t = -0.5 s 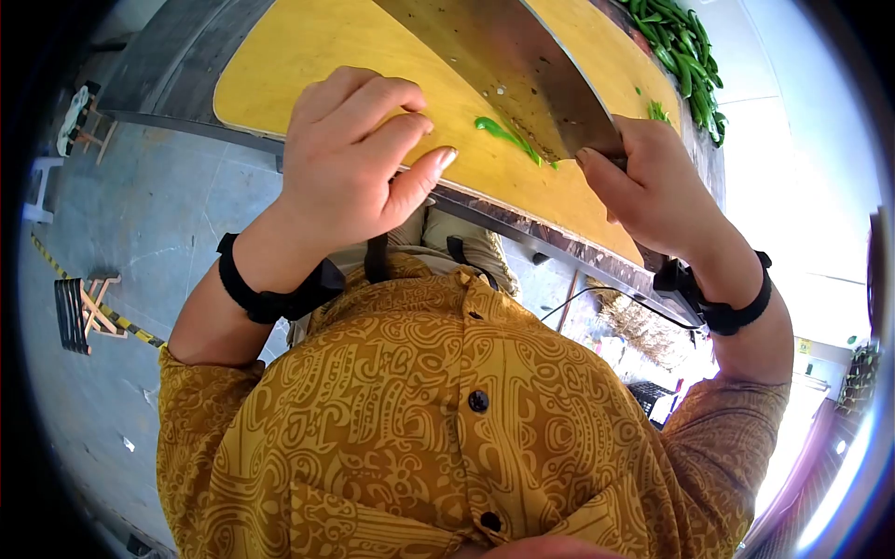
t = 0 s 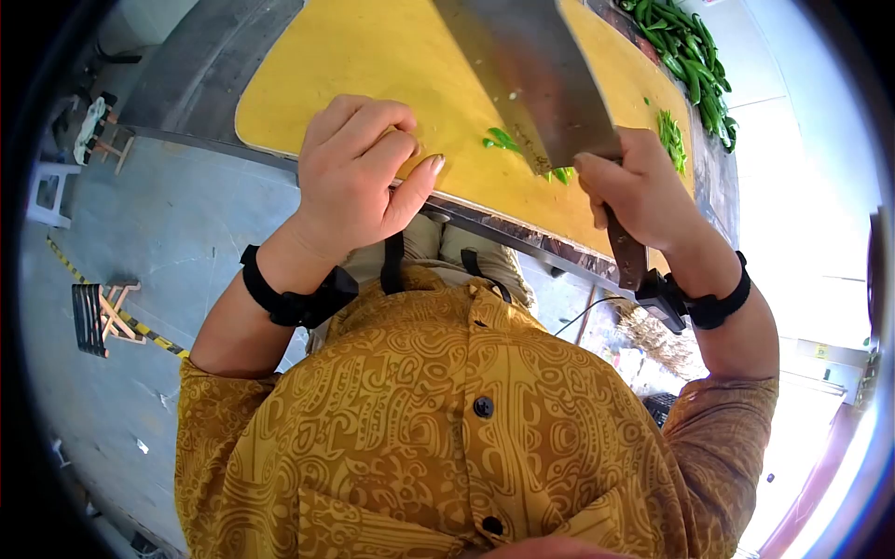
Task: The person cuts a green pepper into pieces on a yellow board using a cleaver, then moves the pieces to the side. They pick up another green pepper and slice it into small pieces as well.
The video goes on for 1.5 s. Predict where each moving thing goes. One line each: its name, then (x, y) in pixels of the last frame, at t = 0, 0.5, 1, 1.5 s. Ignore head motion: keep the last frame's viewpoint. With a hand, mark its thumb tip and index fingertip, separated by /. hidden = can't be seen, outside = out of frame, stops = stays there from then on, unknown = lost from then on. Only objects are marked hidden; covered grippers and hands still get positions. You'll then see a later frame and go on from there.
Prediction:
steel cleaver with dark wooden handle: (552, 105) (589, 162) (697, 148) (675, 131)
left hand: (429, 158)/(402, 159) (417, 146)/(413, 130) (414, 125)/(424, 85) (415, 127)/(421, 85)
right hand: (580, 161)/(592, 182) (615, 223)/(615, 239) (694, 156)/(695, 161) (676, 151)/(674, 162)

